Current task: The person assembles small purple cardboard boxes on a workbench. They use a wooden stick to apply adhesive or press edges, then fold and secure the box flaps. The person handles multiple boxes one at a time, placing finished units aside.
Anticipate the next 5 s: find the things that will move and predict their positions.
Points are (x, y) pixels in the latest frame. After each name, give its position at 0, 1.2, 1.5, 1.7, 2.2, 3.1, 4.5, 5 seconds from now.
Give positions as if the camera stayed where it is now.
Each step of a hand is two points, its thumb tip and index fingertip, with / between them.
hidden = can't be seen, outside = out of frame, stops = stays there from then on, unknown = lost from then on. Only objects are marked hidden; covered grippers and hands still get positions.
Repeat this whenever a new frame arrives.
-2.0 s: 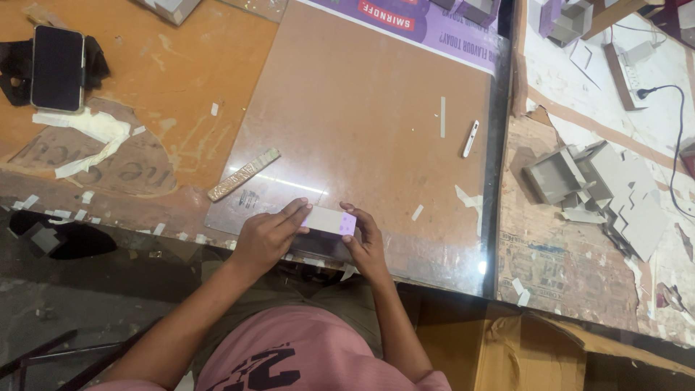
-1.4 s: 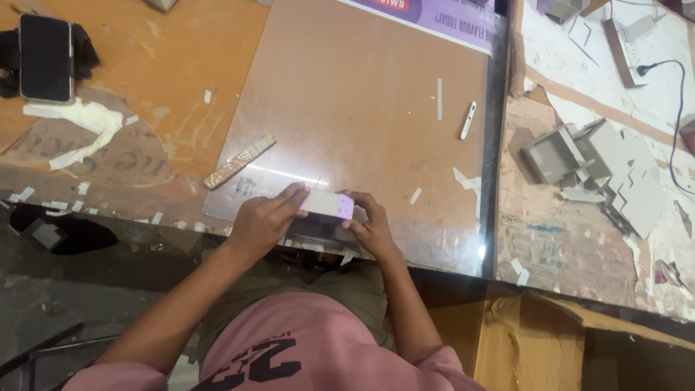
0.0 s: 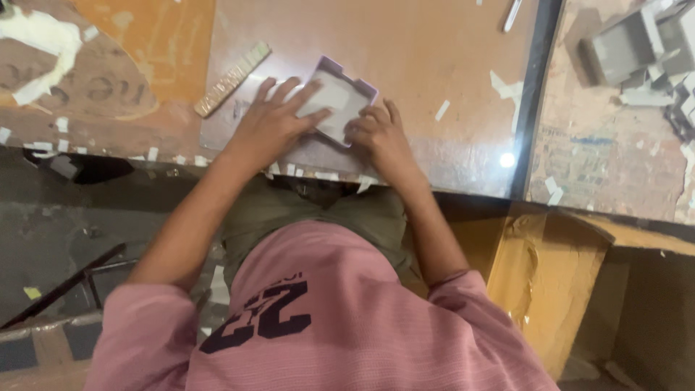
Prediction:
small purple cardboard box: (338, 102) (346, 98) (346, 94) (338, 94) (333, 92) (335, 112) (371, 96) (357, 108)
flat tape-wrapped wooden stick: (232, 79) (232, 79) (232, 79) (232, 79) (240, 76) (246, 81) (324, 165) (296, 128)
left hand: (305, 127)/(326, 111) (327, 135)/(334, 135) (330, 144)/(335, 138) (271, 92)/(271, 81) (250, 86)/(250, 66) (246, 92)/(238, 81) (325, 176)/(334, 141) (299, 131)/(301, 96)
right hand: (358, 142)/(349, 137) (346, 132)/(358, 138) (353, 132)/(353, 120) (353, 130)/(368, 114) (300, 122)/(302, 119) (344, 160)/(330, 151) (390, 83)/(441, 36) (378, 124)/(370, 118)

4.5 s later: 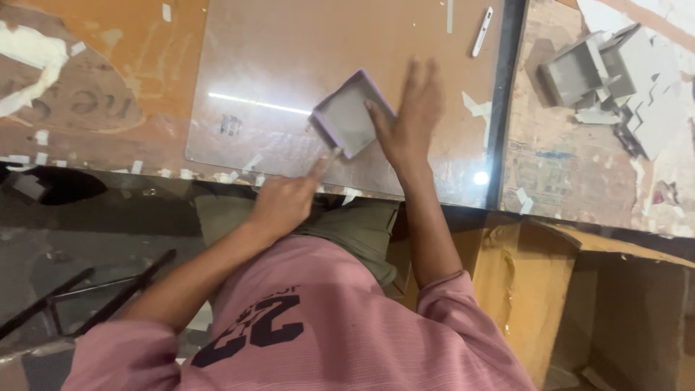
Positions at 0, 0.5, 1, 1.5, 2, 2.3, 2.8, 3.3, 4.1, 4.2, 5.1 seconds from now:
small purple cardboard box: (354, 114) (340, 126) (316, 138) (334, 118) (342, 128) (340, 132) (350, 129) (351, 129) (354, 130) (375, 153) hidden
flat tape-wrapped wooden stick: (309, 179) (284, 142) (313, 166) (300, 147) (320, 124) (294, 92) (324, 77) (322, 111) (268, 158) (244, 152) (220, 150)
left hand: (310, 190)/(319, 156) (285, 146)/(289, 112) (319, 164)/(333, 132) (295, 153)/(318, 122) (321, 131)/(346, 104) (297, 90)/(301, 88) (351, 103)/(362, 106) (318, 122)/(331, 107) (271, 175)/(290, 165) (251, 167)/(269, 151) (244, 163)/(239, 146)
right hand: (372, 102)/(417, 61) (361, 140)/(353, 135) (335, 168)/(329, 153) (329, 161)/(327, 150) (341, 153)/(339, 133) (387, 135)/(372, 130) (330, 160)/(382, 123) (321, 165)/(390, 123) (347, 164)/(406, 121) (386, 170)/(412, 137) (386, 161)/(424, 145)

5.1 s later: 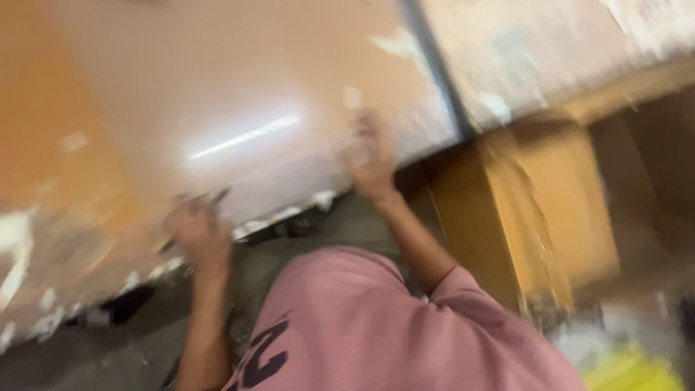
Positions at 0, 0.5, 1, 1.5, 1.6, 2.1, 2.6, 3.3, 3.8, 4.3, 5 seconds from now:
flat tape-wrapped wooden stick: (193, 220) (185, 214) (187, 211) (183, 175) (226, 178) (165, 153) (259, 187) (237, 185) (253, 197) (241, 194) (246, 185)
small purple cardboard box: outside outside outside (238, 155) (247, 163) (243, 156) (256, 152) (273, 157) (250, 163) (253, 170) (264, 162)
left hand: (223, 217)/(209, 206) (205, 198)/(195, 191) (203, 196)/(193, 187) (188, 174)/(168, 144) (231, 177)/(232, 145) (179, 137)/(170, 107) (260, 184)/(268, 159) (244, 173)/(244, 143) (254, 192)/(261, 161) (249, 187)/(246, 163) (252, 180)/(257, 154)
right hand: (338, 144)/(361, 108) outside outside (265, 157)/(259, 157) (273, 176)/(273, 181) (277, 172)/(275, 172) (278, 178)/(270, 167) (274, 194)/(263, 174) (277, 190)/(264, 173) (278, 204)/(268, 191) (294, 173)/(282, 162)

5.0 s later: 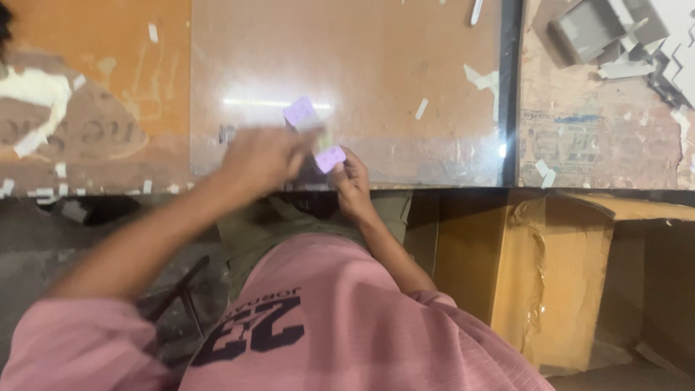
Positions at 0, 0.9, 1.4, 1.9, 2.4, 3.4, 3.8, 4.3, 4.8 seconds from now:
flat tape-wrapped wooden stick: (295, 150) (286, 58) (318, 81) (283, 129) (344, 172) (332, 155) (280, 108) (249, 139) (240, 148)
small purple cardboard box: (313, 137) (329, 115) (330, 125) (329, 111) (331, 110) (372, 145) (335, 116) (350, 124) (387, 148)
left hand: (304, 148)/(318, 127) (330, 64)/(314, 68) (363, 85)/(364, 76) (287, 119)/(289, 107) (349, 178)/(356, 156) (335, 132)/(340, 114) (288, 94)/(283, 84) (265, 104)/(269, 112) (243, 107)/(253, 123)
right hand: (335, 158)/(327, 144) (329, 155)/(372, 93) (328, 158)/(377, 86) (330, 155)/(373, 94) (334, 133)/(377, 87) (399, 180)/(383, 134) (386, 114)/(346, 136) (396, 135)/(331, 154) (463, 197)/(383, 169)

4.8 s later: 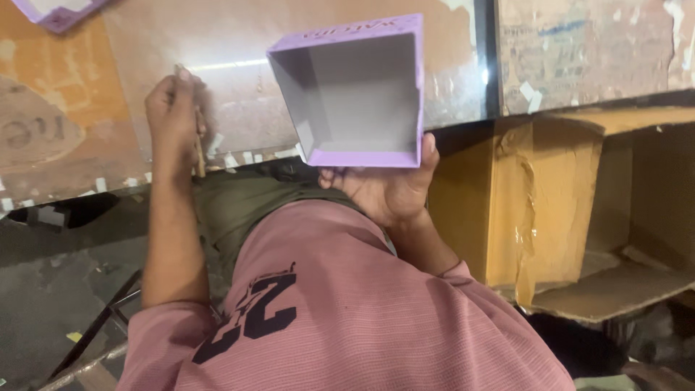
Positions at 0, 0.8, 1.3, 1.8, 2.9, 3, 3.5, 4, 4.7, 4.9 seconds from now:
flat tape-wrapped wooden stick: (192, 123) (207, 117) (207, 117) (207, 117) (146, 177) (131, 189) (160, 96) (263, 99) (271, 97) (292, 117)
small purple cardboard box: (350, 96) (390, 89) (378, 85) (542, 135) hidden hidden hidden hidden hidden hidden
small purple cardboard box: (60, 8) (60, 8) (60, 8) (60, 8) (60, 8) outside (274, 58) (297, 77) (301, 66) (301, 71)
left hand: (182, 74)/(200, 90) (326, 136)/(340, 122) (329, 130)/(336, 111) (300, 118)/(307, 93) (179, 174)/(165, 162) (166, 179)/(145, 166) (204, 87)/(183, 40) (277, 103)/(297, 69) (274, 97)/(289, 69) (288, 115)/(314, 85)
right hand: (440, 139)/(349, 122) (421, 143)/(372, 109) (397, 144)/(364, 107) (528, 176)/(515, 141) outside outside (285, 76)/(283, 80) (305, 112)/(299, 100) (307, 113)/(300, 85) (310, 104)/(300, 93)

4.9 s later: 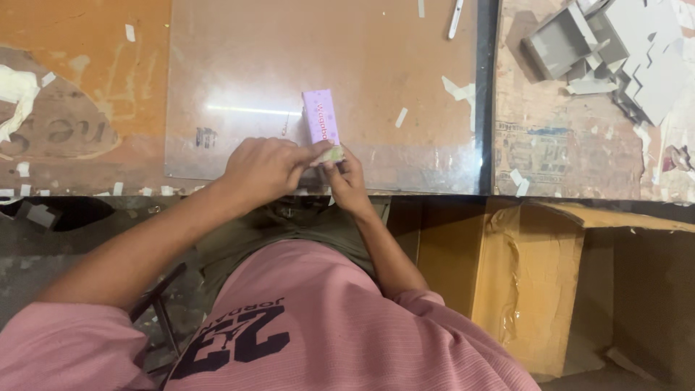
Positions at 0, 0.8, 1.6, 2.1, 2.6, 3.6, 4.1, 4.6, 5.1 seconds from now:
flat tape-wrapped wooden stick: (308, 162) (288, 139) (300, 150) (290, 160) (270, 105) (286, 167) (267, 133) (278, 176) (289, 159)
small purple cardboard box: (320, 128) (307, 127) (309, 127) (311, 136) (300, 140) (301, 129) (290, 139) (292, 139) (308, 137)
left hand: (303, 161)/(330, 141) (284, 143)/(306, 124) (297, 147)/(320, 127) (286, 164)/(310, 147) (282, 110)/(289, 79) (283, 166)/(306, 145) (270, 137)/(286, 113) (280, 179)/(301, 156) (289, 155)/(309, 136)
right hand: (323, 156)/(316, 146) (311, 167)/(308, 152) (319, 160)/(311, 147) (311, 170)/(306, 151) (310, 170)/(304, 146) (301, 170)/(297, 153) (297, 168)/(287, 158) (298, 179)/(291, 171) (300, 172)/(303, 155)

